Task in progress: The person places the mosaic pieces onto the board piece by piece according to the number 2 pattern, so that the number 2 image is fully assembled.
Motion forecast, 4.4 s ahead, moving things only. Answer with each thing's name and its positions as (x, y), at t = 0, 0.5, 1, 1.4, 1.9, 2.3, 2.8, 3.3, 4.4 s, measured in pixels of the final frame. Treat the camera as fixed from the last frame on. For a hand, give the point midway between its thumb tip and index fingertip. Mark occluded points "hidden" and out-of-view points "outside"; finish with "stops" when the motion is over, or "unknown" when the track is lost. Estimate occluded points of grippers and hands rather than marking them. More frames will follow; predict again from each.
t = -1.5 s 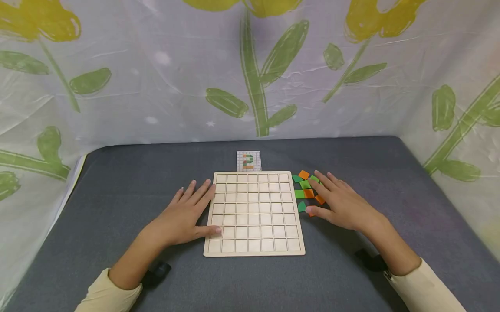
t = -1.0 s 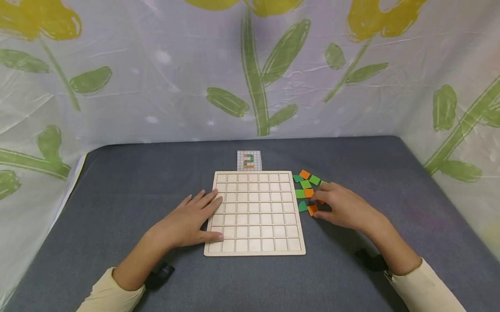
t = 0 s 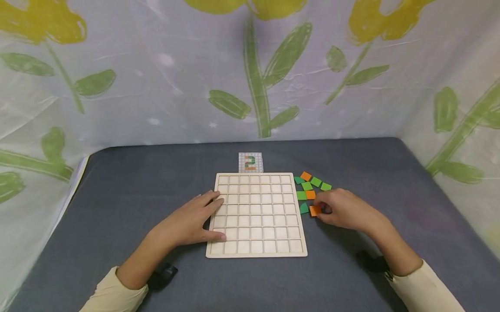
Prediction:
orange square tile: (315, 211) (295, 203) (277, 197) (262, 193) (256, 189) (248, 187) stops
right hand: (311, 215) (294, 208) (278, 200) (261, 196) (254, 193) (247, 188) (244, 190) (250, 193) (305, 185)

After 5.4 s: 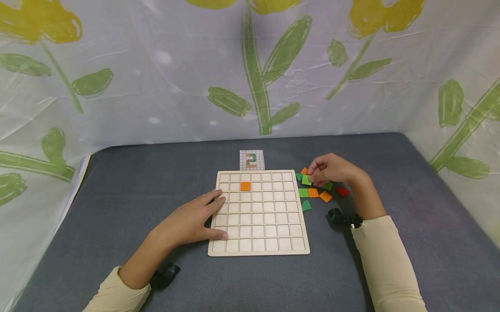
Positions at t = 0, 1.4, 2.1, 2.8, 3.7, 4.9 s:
light green square tile: (307, 180) (265, 179) (256, 183) stops
right hand: (304, 178) (265, 175) (253, 180) (254, 182) (303, 169) (296, 178)

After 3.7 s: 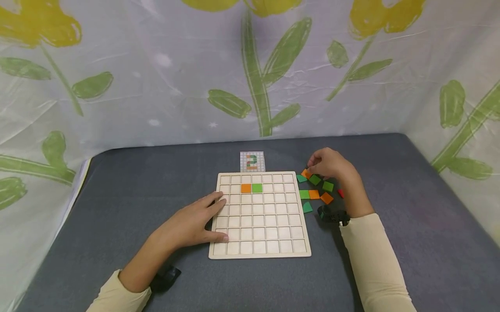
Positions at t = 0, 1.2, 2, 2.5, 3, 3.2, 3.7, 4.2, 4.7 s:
dark green quarter-circle tile: (301, 179) (300, 178) (294, 178) (285, 181) (277, 185) (275, 186) (269, 187) stops
right hand: (304, 171) (296, 180) (289, 177) (279, 179) (273, 182) (271, 183) (266, 183) (264, 186) (298, 175)

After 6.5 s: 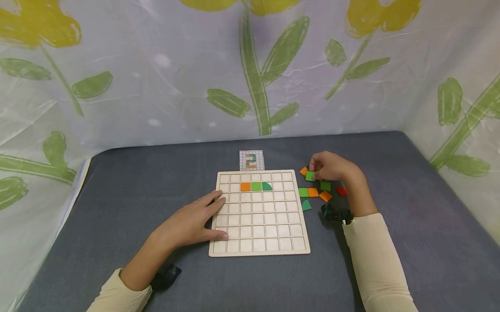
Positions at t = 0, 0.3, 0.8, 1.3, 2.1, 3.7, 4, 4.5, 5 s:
light green square tile: (310, 176) (306, 177) (296, 183) (292, 186) (279, 192) hidden (268, 196) stops
right hand: (307, 176) (303, 175) (294, 181) (288, 183) (275, 189) unknown

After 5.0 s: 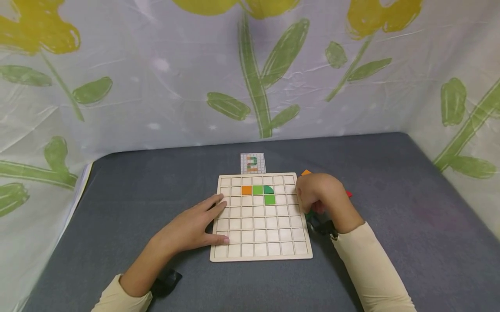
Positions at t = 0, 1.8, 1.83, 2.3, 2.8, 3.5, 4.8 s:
dark green quarter-circle tile: hidden (306, 196) (306, 196) (298, 199) (290, 202) (279, 205) (269, 210)

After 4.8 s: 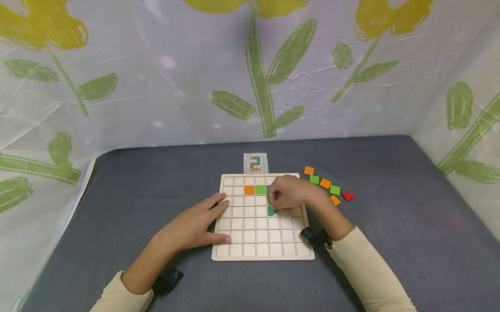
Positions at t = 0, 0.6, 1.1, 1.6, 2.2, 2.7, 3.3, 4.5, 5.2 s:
light green square tile: (335, 190) (335, 190) (335, 190) (335, 190) (326, 185) (323, 184) (311, 186) (279, 193) (266, 201)
red pointed tile: (348, 196) (348, 196) (348, 196) (348, 196) (343, 192) (338, 189) stops
right hand: (270, 208) (269, 210) (298, 196) (330, 197) (325, 187) (321, 186) (308, 183) (276, 191) (264, 198)

